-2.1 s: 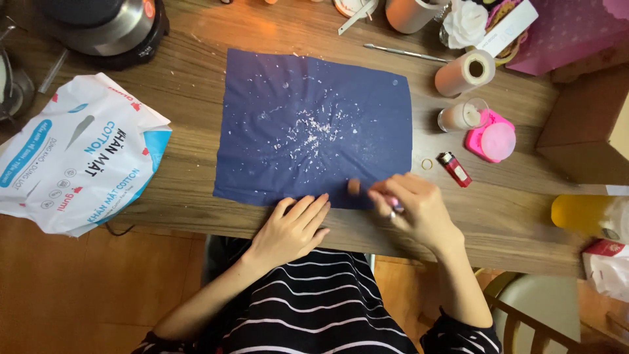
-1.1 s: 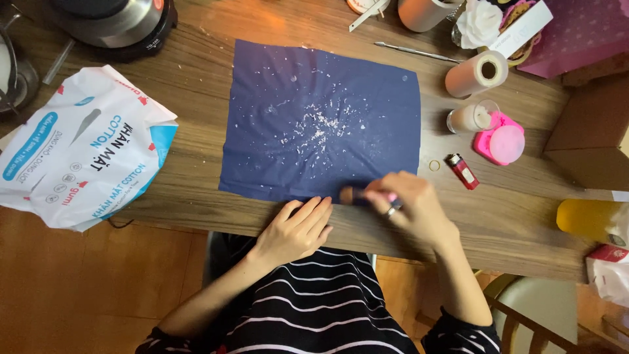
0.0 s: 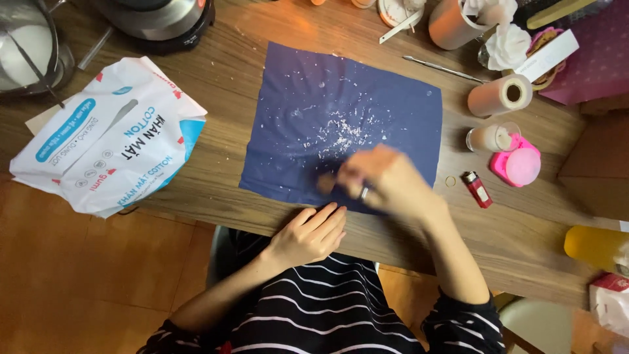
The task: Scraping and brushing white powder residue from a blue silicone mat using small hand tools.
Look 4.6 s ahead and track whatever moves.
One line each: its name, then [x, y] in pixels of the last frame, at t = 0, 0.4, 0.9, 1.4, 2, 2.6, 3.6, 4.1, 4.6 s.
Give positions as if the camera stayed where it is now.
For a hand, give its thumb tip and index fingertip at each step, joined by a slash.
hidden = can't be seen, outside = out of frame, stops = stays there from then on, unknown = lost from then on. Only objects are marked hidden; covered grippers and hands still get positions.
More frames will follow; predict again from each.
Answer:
pink-handled makeup brush: [344, 183] [306, 196] [295, 183] [318, 185] [316, 140] [341, 137] [320, 132] [297, 138] [274, 130]
left hand: [343, 232]/[346, 218] [343, 229]/[341, 218] [342, 231]/[340, 216] [342, 229]/[343, 211] [338, 232]/[341, 208] [290, 213]/[290, 199] [291, 212]/[289, 195] [292, 207]/[288, 186] [305, 213]/[294, 170]
right hand: [344, 180]/[351, 178] [306, 195]/[314, 194] [294, 184]/[304, 182] [315, 176]/[323, 177] [313, 145]/[322, 142] [337, 136]/[345, 139] [307, 131]/[316, 135] [288, 133]/[297, 142] [271, 124]/[285, 130]

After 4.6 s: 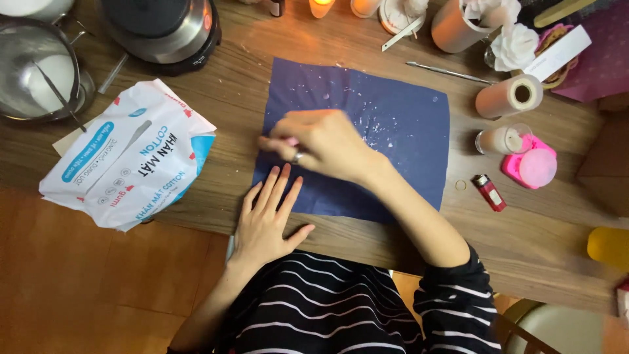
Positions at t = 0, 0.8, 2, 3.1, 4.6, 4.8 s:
pink-handled makeup brush: [279, 143] [306, 102] [331, 76] [372, 60] [398, 91] [374, 84]
right hand: [276, 137]/[290, 142] [295, 105]/[307, 108] [327, 73]/[337, 82] [373, 43]/[374, 59] [398, 68]/[399, 88] [377, 73]/[380, 87]

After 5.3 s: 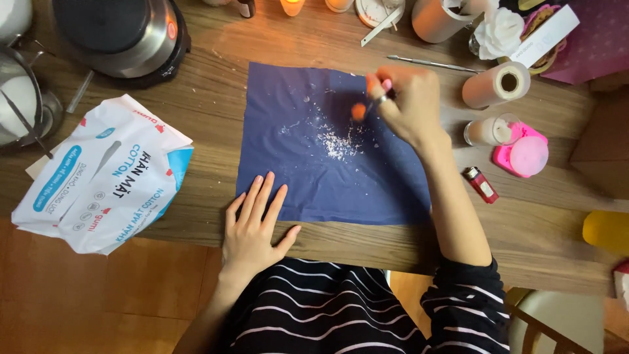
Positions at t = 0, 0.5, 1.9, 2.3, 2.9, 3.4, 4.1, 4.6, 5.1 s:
pink-handled makeup brush: [374, 100] [384, 117] [390, 146] [439, 104] [364, 89] [331, 92] [319, 112] [329, 105] [331, 140]
right hand: [373, 75]/[391, 98] [379, 93]/[398, 117] [384, 130]/[396, 152] [445, 88]/[446, 114] [362, 86]/[365, 94] [326, 92]/[331, 92] [308, 114]/[320, 115] [322, 108]/[328, 106] [323, 136]/[333, 140]

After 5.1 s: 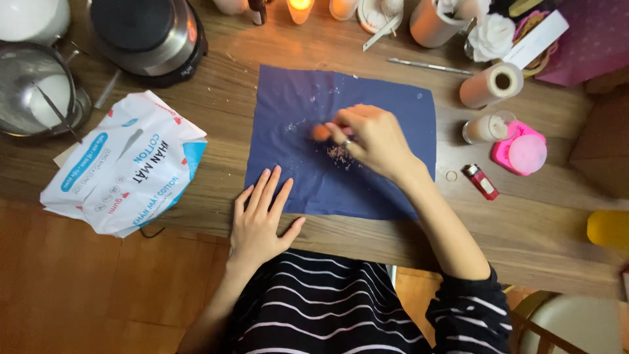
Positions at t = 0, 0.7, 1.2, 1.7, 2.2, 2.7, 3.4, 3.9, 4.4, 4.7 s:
pink-handled makeup brush: [335, 132] [351, 142] [338, 161] [343, 166] [331, 164] [317, 158] [343, 129] [347, 127] [372, 93] [371, 114]
right hand: [327, 128]/[337, 133] [344, 139]/[355, 142] [340, 170]/[342, 163] [343, 171]/[351, 168] [323, 172]/[337, 163] [312, 165]/[325, 157] [332, 132]/[345, 128] [341, 122]/[350, 122] [370, 88]/[374, 91] [369, 107]/[375, 109]

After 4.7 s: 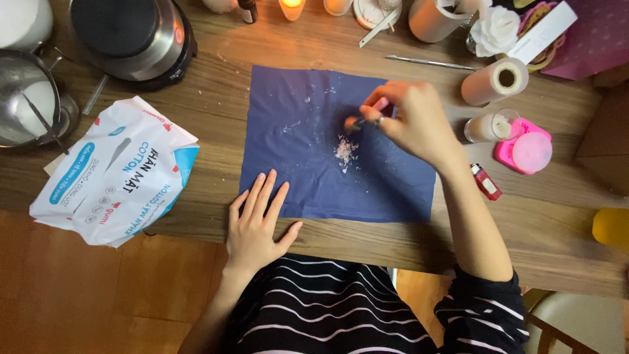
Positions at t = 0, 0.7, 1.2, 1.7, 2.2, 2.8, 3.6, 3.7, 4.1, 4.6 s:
pink-handled makeup brush: [368, 114] [405, 117] [406, 158] [386, 190] [373, 174] [352, 174] [378, 151] [388, 144] [374, 144] [370, 155]
right hand: [366, 107]/[371, 108] [395, 116]/[401, 114] [402, 154]/[410, 155] [369, 176]/[386, 186] [355, 157]/[376, 175] [336, 155]/[356, 174] [371, 124]/[386, 150] [383, 120]/[396, 142] [372, 129]/[377, 138] [360, 137]/[377, 155]

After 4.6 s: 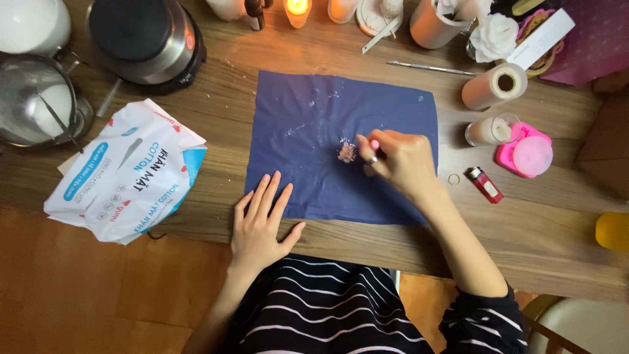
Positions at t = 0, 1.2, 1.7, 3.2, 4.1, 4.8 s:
pink-handled makeup brush: [371, 157] [361, 132] [357, 136] [346, 158] [337, 139] [324, 158]
left hand: [303, 221]/[292, 186] [303, 221]/[292, 185] [302, 221]/[292, 186] [304, 221]/[292, 186] [347, 147]/[351, 151] [283, 121]/[300, 139]
right hand: [361, 140]/[379, 158] [361, 138]/[359, 135] [355, 131]/[358, 131] [341, 156]/[349, 163] [372, 145]/[358, 146] [346, 168]/[340, 170]

